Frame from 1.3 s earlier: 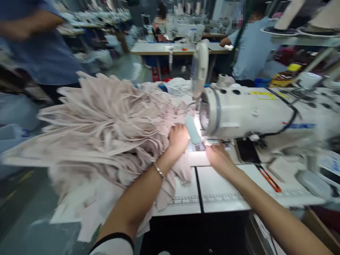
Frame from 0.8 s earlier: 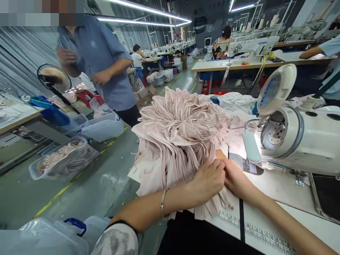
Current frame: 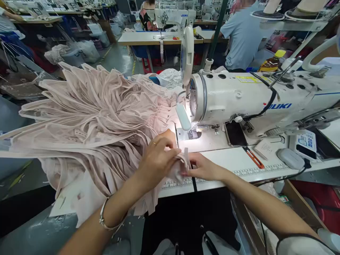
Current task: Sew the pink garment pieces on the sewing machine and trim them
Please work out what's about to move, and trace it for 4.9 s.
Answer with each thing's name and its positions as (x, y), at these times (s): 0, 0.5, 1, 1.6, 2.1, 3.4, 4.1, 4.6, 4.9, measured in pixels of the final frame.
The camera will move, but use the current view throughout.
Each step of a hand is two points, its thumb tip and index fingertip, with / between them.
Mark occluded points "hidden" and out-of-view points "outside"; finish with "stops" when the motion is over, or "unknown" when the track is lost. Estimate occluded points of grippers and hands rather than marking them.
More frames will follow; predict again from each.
pink garment piece: (173, 164) (167, 143) (160, 141) (159, 138) (168, 142) (171, 142) stops
small white fabric label: hidden hidden hidden hidden (266, 149) (196, 143) (195, 142) stops
left hand: (176, 153)/(181, 152) (177, 178)/(173, 183) (178, 148)/(181, 149) (179, 145)/(188, 142) (191, 151)/(199, 147) (185, 148)/(192, 142) (186, 151)/(194, 145) (187, 148)/(193, 144) (191, 148)/(194, 147)
right hand: (182, 171)/(181, 168) (193, 152)/(199, 150) (262, 150)/(263, 149) (245, 139)/(234, 133) (259, 150)/(261, 148) (201, 143)/(204, 147) (197, 138)/(199, 142) (196, 142)/(193, 145) (199, 142)/(190, 140)

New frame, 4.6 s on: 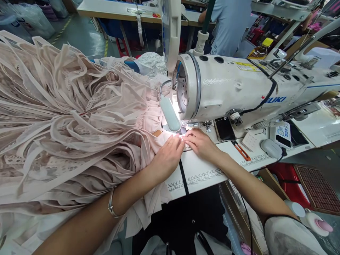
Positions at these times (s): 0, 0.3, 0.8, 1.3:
right hand: (186, 140)/(182, 143) (188, 139)/(179, 138) (194, 139)/(178, 134) (195, 138)/(178, 133)

